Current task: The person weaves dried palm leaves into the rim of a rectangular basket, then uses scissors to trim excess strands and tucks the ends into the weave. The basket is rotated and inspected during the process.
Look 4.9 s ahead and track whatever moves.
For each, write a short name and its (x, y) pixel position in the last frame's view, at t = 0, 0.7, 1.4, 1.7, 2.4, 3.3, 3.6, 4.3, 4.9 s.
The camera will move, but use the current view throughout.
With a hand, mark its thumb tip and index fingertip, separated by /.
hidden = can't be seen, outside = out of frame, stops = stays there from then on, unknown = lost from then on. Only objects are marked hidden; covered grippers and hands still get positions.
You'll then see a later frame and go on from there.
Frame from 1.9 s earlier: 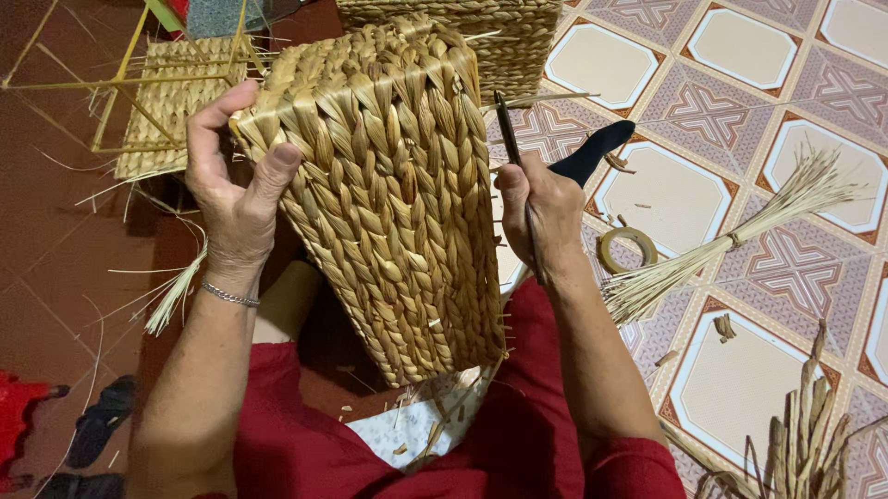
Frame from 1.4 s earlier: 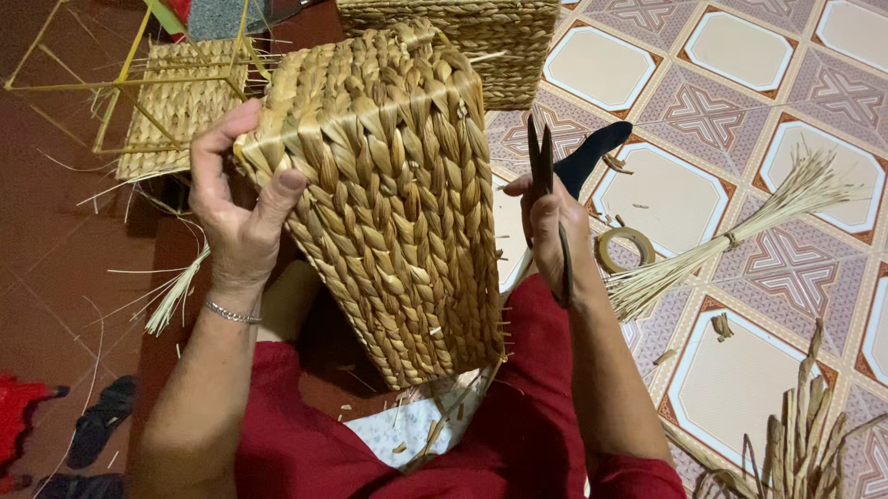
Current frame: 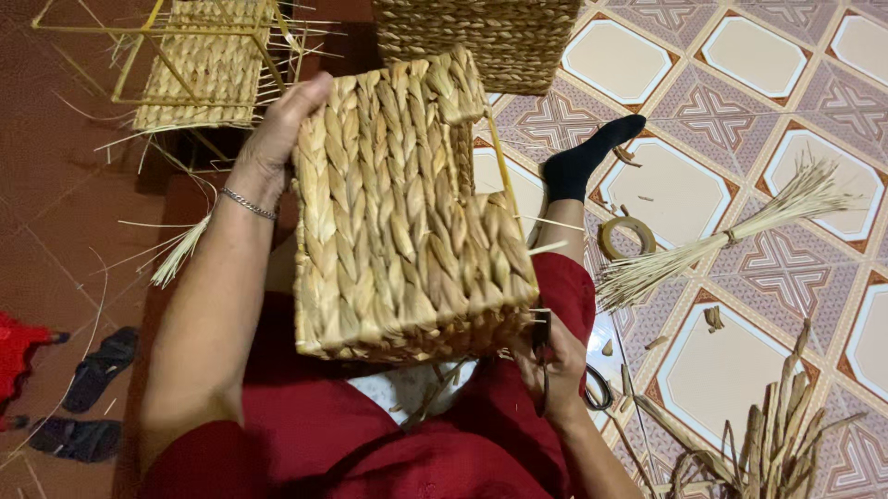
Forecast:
rectangular woven basket: (409, 215) (387, 186) (402, 214) (400, 216) (395, 218) (397, 226) stops
black metal scissors: (541, 347) (527, 293) (570, 370) (568, 366) (569, 374) (572, 356) (572, 356) (566, 345) (566, 352)
left hand: (327, 82)/(325, 83) (307, 57)/(292, 43) (335, 85)/(316, 66) (333, 89)/(311, 69) (330, 95)/(309, 72) (331, 107)/(311, 85) (335, 109)/(313, 84) stops
right hand: (512, 335)/(525, 319) (514, 294)/(524, 274) (571, 376)/(552, 354) (568, 370)/(554, 364) (570, 380)/(549, 356) (559, 353)/(558, 328) (561, 355)/(557, 332) (558, 356)/(550, 318) (566, 361)/(548, 323)

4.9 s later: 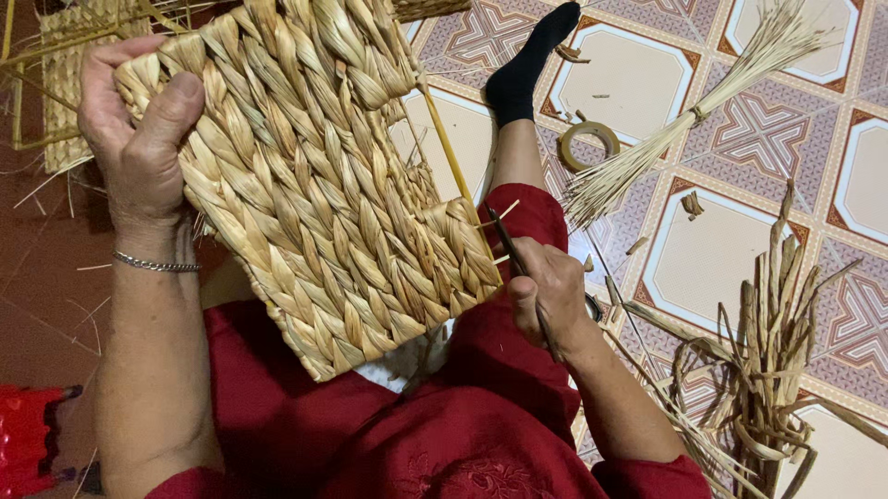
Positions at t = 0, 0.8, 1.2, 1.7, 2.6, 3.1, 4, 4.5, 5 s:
rectangular woven basket: (319, 191) (222, 165) (200, 223) (197, 273) (314, 231) (354, 220) (359, 208) (352, 239) (349, 235)
black metal scissors: (522, 274) (529, 239) (456, 232) (453, 221) (555, 168) (578, 181) (540, 264) (534, 265) (530, 257)
left hand: (192, 76)/(162, 56) (18, 68)/(47, 59) outside outside (140, 221)/(153, 206) (230, 183)/(233, 172) (255, 249)/(241, 232) (461, 256)/(469, 247) (472, 250)/(470, 242)
right hand: (518, 284)/(503, 249) (503, 228)/(498, 227) (448, 234)/(460, 222) (435, 216)/(444, 213) (566, 163)/(551, 177) (579, 182)/(570, 182) (527, 289)/(519, 244) (524, 300)/(514, 245) (536, 278)/(508, 240)

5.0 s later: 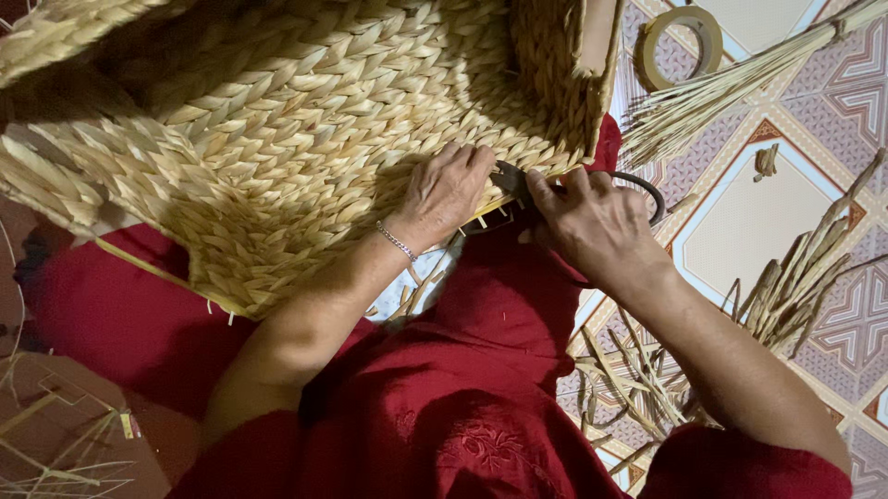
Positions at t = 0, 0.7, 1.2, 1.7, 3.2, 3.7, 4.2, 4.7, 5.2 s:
rectangular woven basket: (312, 125) (315, 125) (305, 106) (313, 105) (386, 61) (368, 42) outside outside (308, 9)
black metal scissors: (555, 201) (658, 189) (628, 147) (612, 141) (578, 145) (574, 104) (643, 125) (623, 186) (648, 196)
left hand: (481, 173)/(481, 164) (468, 166)/(459, 170) (466, 142)/(472, 138) (482, 89)/(486, 94) (97, 199)/(71, 168) (201, 182)/(160, 137) (147, 111)/(142, 74) (163, 184)/(110, 111) (252, 214)/(199, 149)
right hand: (555, 228)/(532, 173) (629, 195)/(654, 159) (592, 150)/(620, 124) (577, 149)/(581, 145) (591, 109)/(592, 109) (598, 86)/(603, 71) (639, 114)/(654, 105) (623, 167)/(643, 162) (557, 63)/(577, 8)

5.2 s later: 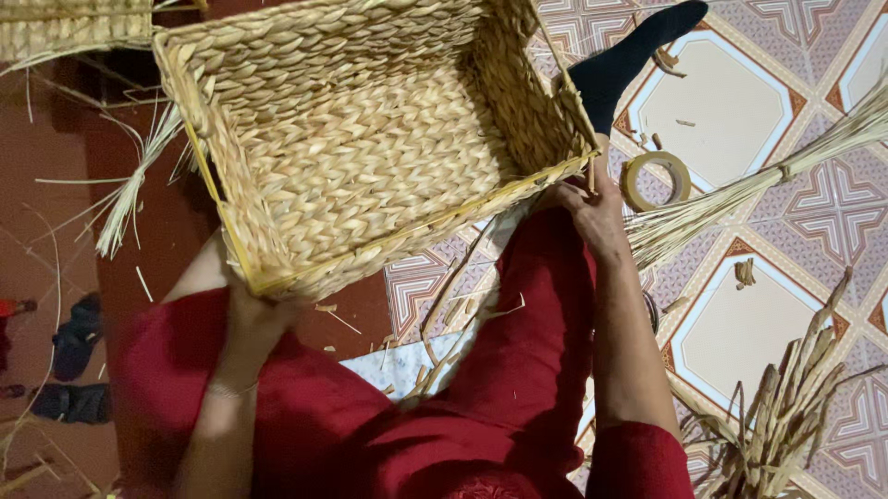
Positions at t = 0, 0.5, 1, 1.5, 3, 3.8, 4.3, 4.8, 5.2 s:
rectangular woven basket: (375, 146) (374, 159) (356, 201) (348, 201) (349, 198) (349, 193) (346, 195) (344, 211) (346, 202)
black metal scissors: (648, 308) (648, 308) (648, 308) (625, 293) (630, 265) (658, 352) (649, 357) (636, 348) (633, 341)
left hand: (309, 291)/(277, 237) (191, 265)/(201, 215) (188, 236)/(153, 210) (506, 132)/(507, 149) (527, 131)/(521, 136) (520, 120)/(527, 108) (512, 126)/(528, 116) (503, 175)/(510, 158) (513, 261)/(509, 256)
right hand: (561, 192)/(575, 155) (545, 279)/(562, 236) (610, 316)/(602, 305) (618, 324)/(638, 305) (626, 291)/(632, 261) (649, 360)/(659, 349) (649, 360)/(647, 356) (624, 366)/(656, 349) (591, 328)/(593, 320)

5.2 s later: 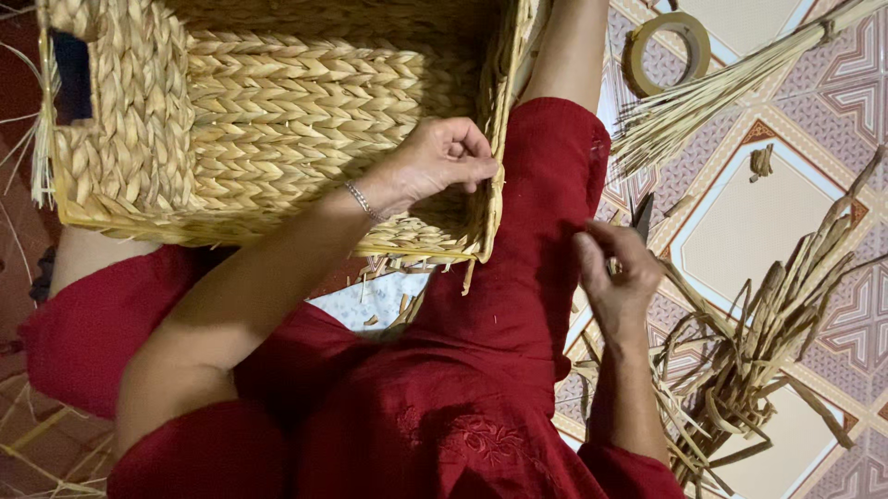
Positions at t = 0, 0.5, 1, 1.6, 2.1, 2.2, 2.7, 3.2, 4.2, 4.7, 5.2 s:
rectangular woven basket: (280, 111) (280, 109) (280, 111) (280, 113) (282, 124) (284, 124) (294, 136) (293, 134) (298, 130) stops
left hand: (492, 167)/(487, 161) (485, 167)/(484, 161) (481, 172)/(482, 171) (484, 177)/(482, 176) (490, 178)/(486, 175) (478, 189)/(481, 180) (403, 271)/(402, 245) (421, 268)/(404, 239) (420, 244)/(421, 225) (409, 241)/(415, 221) (364, 238)/(338, 200)
right hand: (583, 235)/(585, 226) (527, 226)/(528, 211) (493, 223)/(500, 197) (489, 227)/(501, 199) (493, 225)/(505, 198) (498, 231)/(510, 203) (458, 267)/(501, 214) (448, 252)/(502, 207) (461, 234)/(491, 201) (446, 240)/(487, 199) (433, 238)/(492, 191)

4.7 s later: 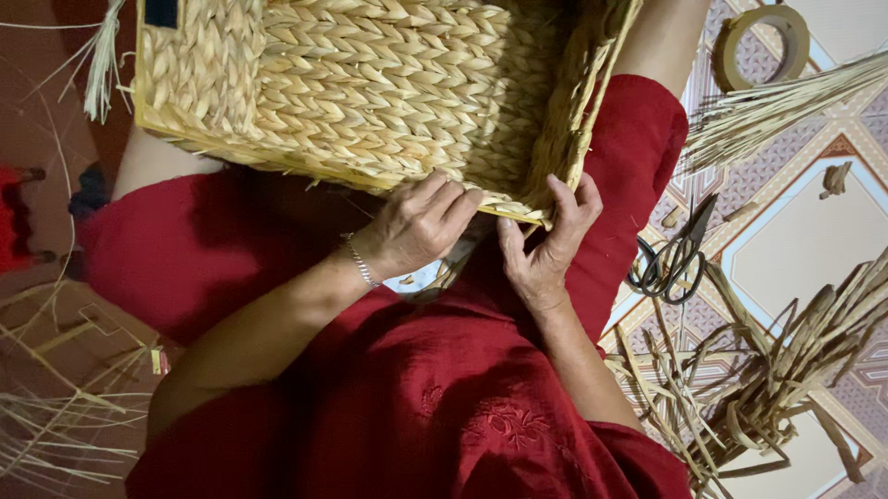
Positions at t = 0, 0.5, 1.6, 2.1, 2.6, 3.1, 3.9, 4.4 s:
rectangular woven basket: (375, 76) (377, 78) (402, 98) (389, 73) (374, 61) (379, 57) (379, 55) (372, 61)
left hand: (466, 209)/(477, 189) (422, 199)/(405, 155) (312, 107)/(281, 64) (297, 60)/(276, 11) (294, 42)/outside (387, 57)/(376, 17) (481, 78)/(513, 14) (471, 76)/outside
right hand: (501, 214)/(556, 178) (489, 211)/(565, 169) (619, 98)/(653, 95) (569, 77)/(581, 24) (565, 44)/outside (565, 49)/(560, 13) (576, 52)/outside (560, 65)/(549, 16)

